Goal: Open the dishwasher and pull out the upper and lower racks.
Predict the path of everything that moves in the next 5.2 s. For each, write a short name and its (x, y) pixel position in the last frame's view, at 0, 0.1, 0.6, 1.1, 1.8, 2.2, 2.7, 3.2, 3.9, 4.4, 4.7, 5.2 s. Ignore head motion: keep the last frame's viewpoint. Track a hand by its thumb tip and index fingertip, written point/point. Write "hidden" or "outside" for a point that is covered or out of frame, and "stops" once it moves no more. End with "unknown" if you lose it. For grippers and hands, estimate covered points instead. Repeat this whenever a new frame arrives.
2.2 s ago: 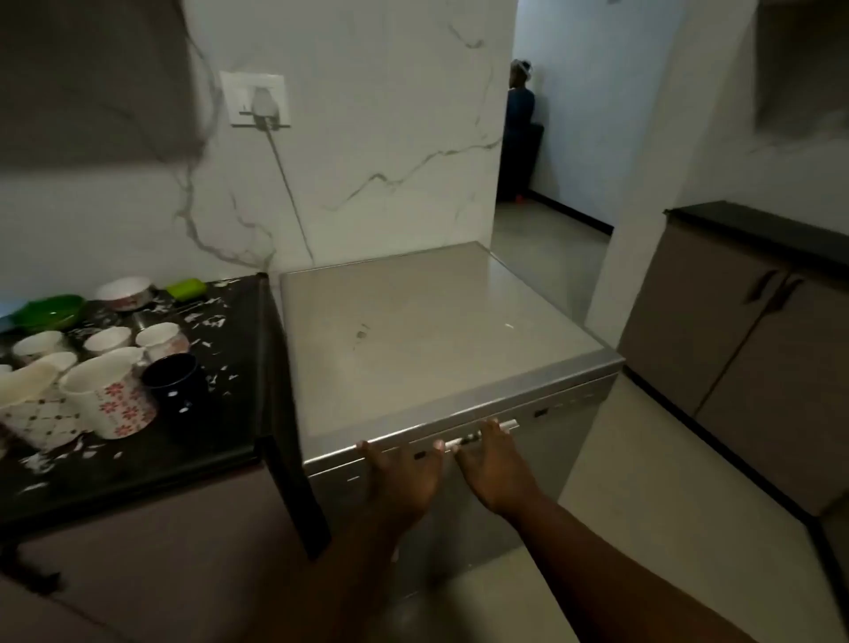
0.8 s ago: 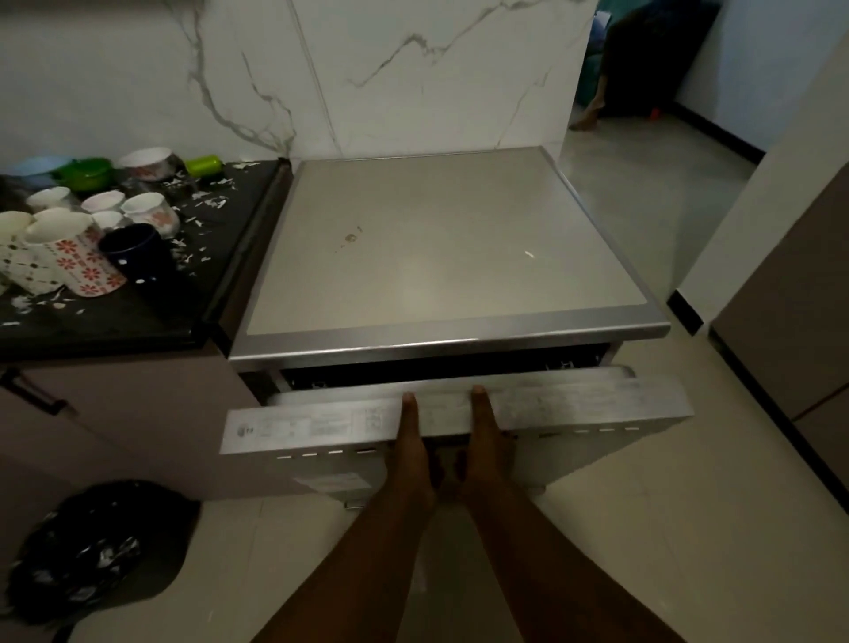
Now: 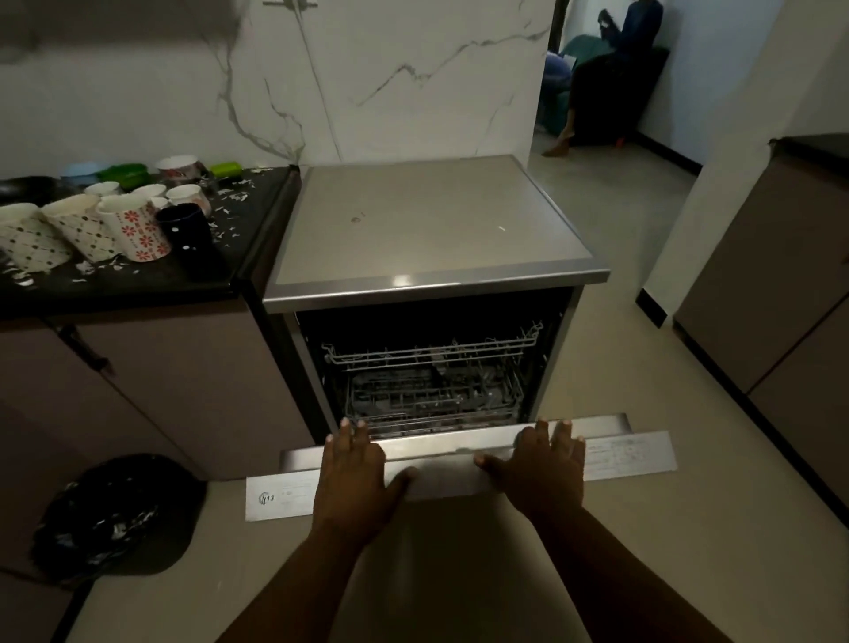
steel dishwasher door: (458, 471) (460, 490) (459, 559) (455, 553) (456, 549) (460, 602) stops
lower wire rack with cutlery basket: (431, 400) (431, 400) (431, 400) (431, 400) (431, 400) (431, 400) (433, 397) (434, 404) (445, 483) (452, 530) (459, 571) (459, 571)
left hand: (413, 469)/(379, 467) (414, 483)/(390, 490) outside/(413, 636) outside outside (403, 559)/(388, 527) (403, 442)/(388, 408) (406, 446)/(396, 411) (428, 622)/(408, 564) outside (418, 561)/(411, 516) (407, 373)/(389, 343)
right hand: (478, 452)/(527, 431) (481, 497)/(527, 483) outside/(531, 633) outside outside (479, 576)/(496, 538) (462, 434)/(472, 403) (478, 446)/(477, 424) (502, 583)/(511, 597) outside (496, 525)/(495, 509) (464, 349)/(475, 347)

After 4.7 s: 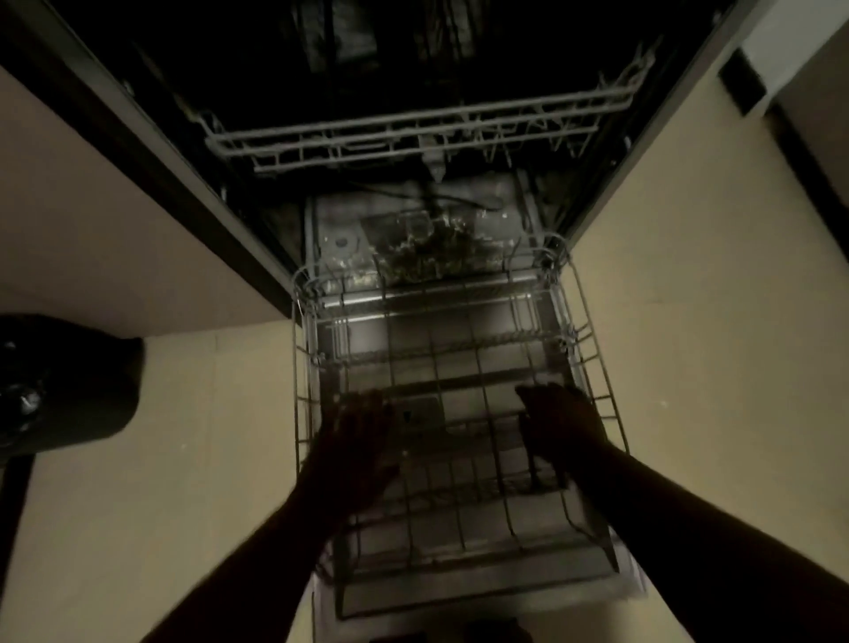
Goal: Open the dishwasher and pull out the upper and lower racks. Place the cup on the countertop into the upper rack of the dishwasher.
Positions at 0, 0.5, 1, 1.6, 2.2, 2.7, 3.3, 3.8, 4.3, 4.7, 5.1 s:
upper wire dishwasher rack: (431, 130) (421, 134) (421, 181) (442, 271) (477, 342) (485, 355) (417, 242) stops
left hand: (404, 462)/(392, 399) (371, 165)/(329, 100) (390, 280)/(349, 233) (432, 529)/(415, 470) outside/(405, 577) outside outside unknown
right hand: (520, 409)/(518, 383) (484, 113)/(505, 113) (517, 214)/(535, 233) (599, 426)/(604, 434) (657, 551)/(646, 550) outside/(618, 595) outside unknown

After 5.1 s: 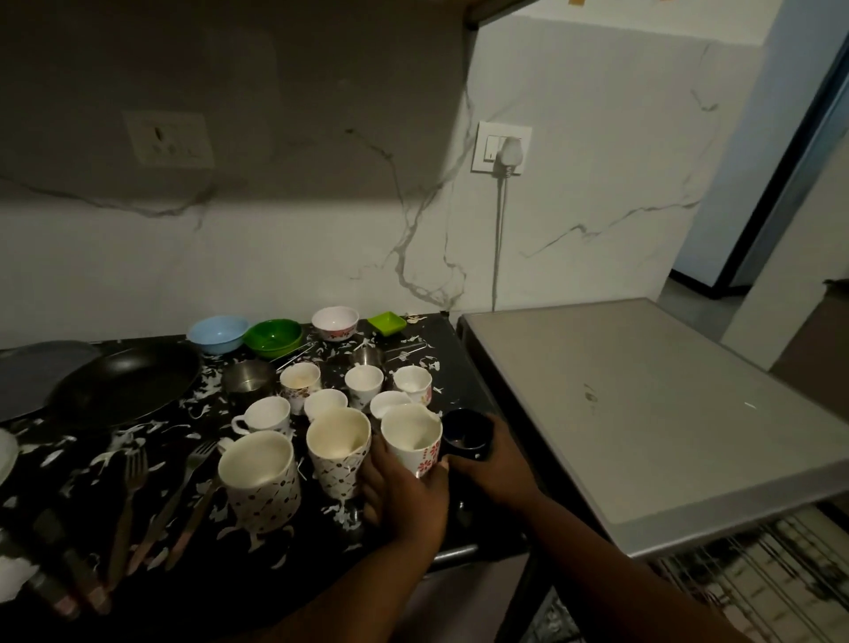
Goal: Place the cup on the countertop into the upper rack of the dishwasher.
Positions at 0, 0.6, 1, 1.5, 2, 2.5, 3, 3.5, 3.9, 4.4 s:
white mug with red flowers: (411, 440) (422, 436) (465, 437) (780, 531) (679, 640) (618, 614) (620, 614) (633, 604) (610, 590) (610, 590)
dark blue cup: (466, 435) (478, 438) (534, 441) (820, 588) outside outside outside outside hidden hidden
left hand: (444, 460)/(373, 435) (455, 450)/(386, 436) (499, 450)/(438, 424) outside/(765, 488) outside/(677, 621) (658, 604)/(625, 569) (642, 599)/(613, 576) (668, 610)/(633, 560) outside/(711, 613) outside/(685, 625)
right hand: (444, 469)/(468, 424) (455, 461)/(482, 426) (507, 457)/(536, 432) (813, 556)/(776, 541) outside outside (661, 626)/(638, 640) outside outside/(711, 616) outside/(664, 610)

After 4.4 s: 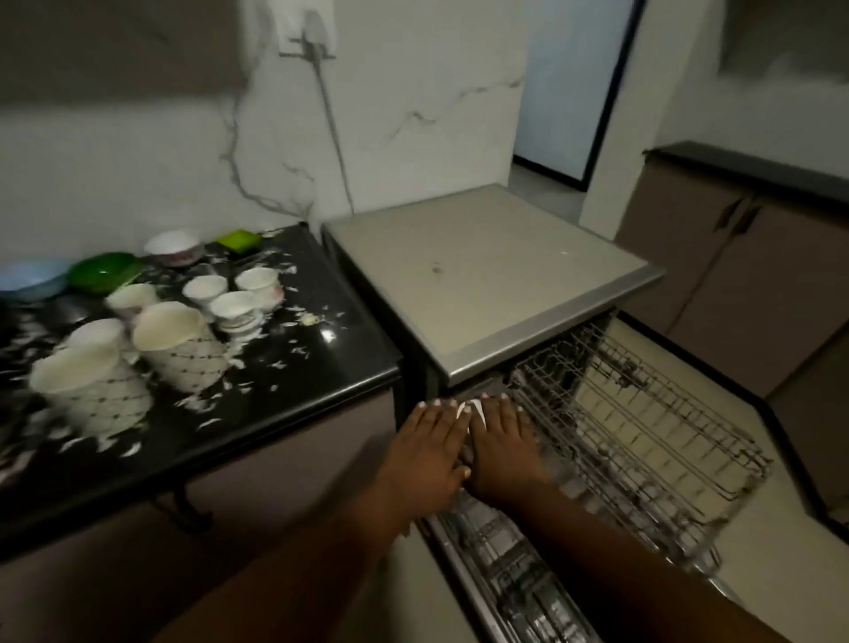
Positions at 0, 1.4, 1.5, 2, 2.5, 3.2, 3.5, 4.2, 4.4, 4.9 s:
white lattice-patterned mug: (93, 388) (79, 359) (77, 336) (345, 268) (592, 417) (547, 481) (539, 487) stops
cream lattice-patterned mug: (180, 347) (164, 329) (168, 312) (426, 294) (627, 462) (582, 514) (565, 533) (565, 534) (565, 534) hidden
left hand: (472, 459)/(470, 397) (136, 361)/(32, 351) (131, 345)/(36, 329) (371, 301)/(335, 243) (608, 439)/(585, 406) (572, 495)/(553, 490) (564, 498)/(542, 485) (577, 487)/(547, 465) (591, 436)/(578, 431) (468, 309)/(446, 270)
right hand: (454, 466)/(470, 400) (120, 357)/(162, 304) (123, 342)/(168, 291) (391, 314)/(433, 280) (626, 438)/(617, 451) unknown

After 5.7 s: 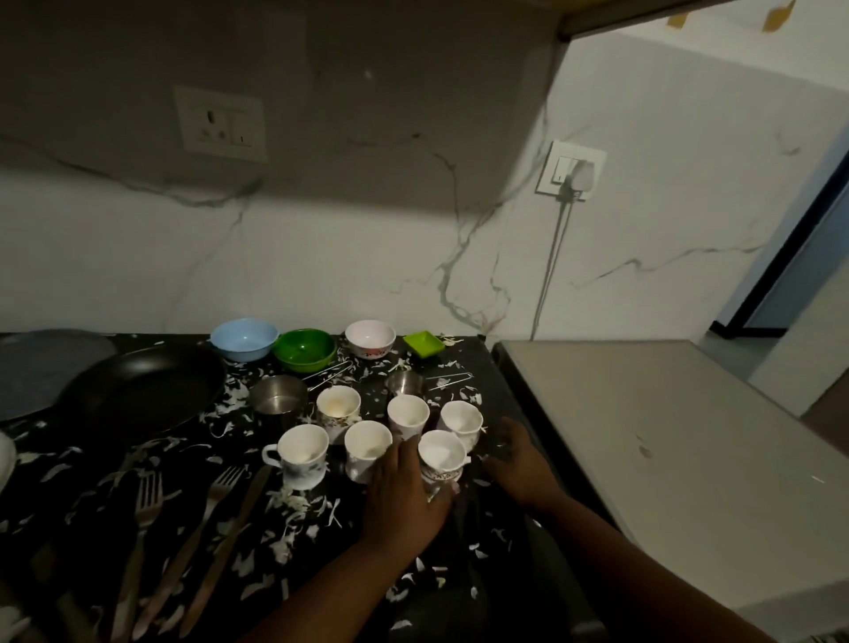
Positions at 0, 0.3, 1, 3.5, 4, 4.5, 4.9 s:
small white teacup with dark band: (442, 456) (441, 457) (508, 437) (684, 642) (686, 641) (689, 641) (696, 642)
small white teacup with orange print: (460, 424) (459, 423) (562, 425) outside outside outside outside
left hand: (458, 484)/(422, 433) (466, 483)/(421, 433) (540, 469)/(499, 416) outside/(685, 642) unknown
right hand: (479, 460)/(497, 421) (454, 452)/(463, 415) (566, 417)/(553, 420) outside outside outside outside

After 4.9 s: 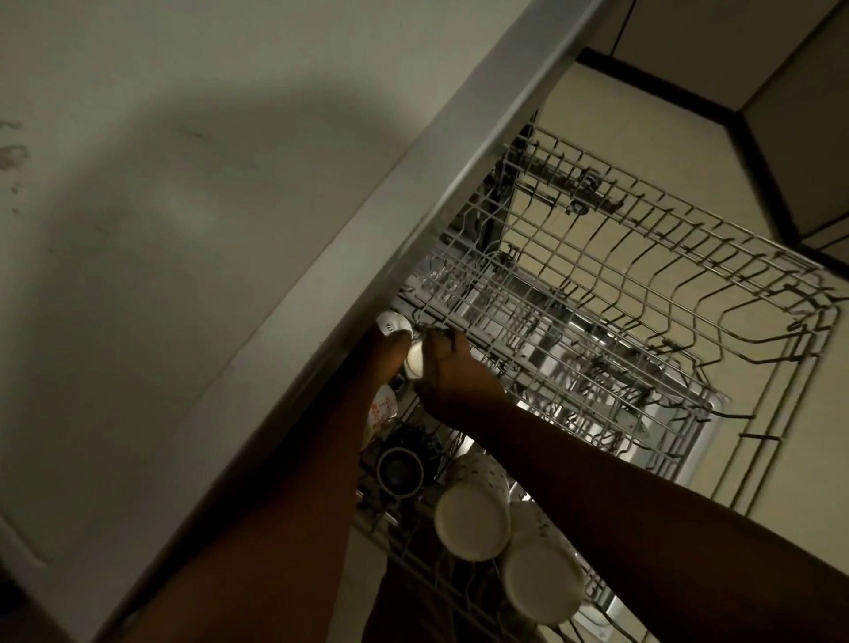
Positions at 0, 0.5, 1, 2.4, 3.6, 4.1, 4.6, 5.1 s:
small white teacup with blue print: hidden hidden hidden outside (340, 642) (475, 415) (488, 377) (479, 399)
small white teacup with blue flower: hidden hidden hidden outside outside (564, 456) (535, 411) (520, 421)
left hand: (406, 334)/(386, 313) (452, 338)/(435, 304) (446, 395)/(431, 253) outside outside/(329, 545) (489, 423)/(457, 377) (506, 394)/(488, 350) (498, 423)/(480, 375)
right hand: (410, 380)/(426, 324) (436, 360)/(460, 298) (422, 348)/(473, 210) outside (707, 537)/(614, 588) (528, 466)/(558, 419) (502, 426)/(533, 387) (502, 440)/(517, 408)

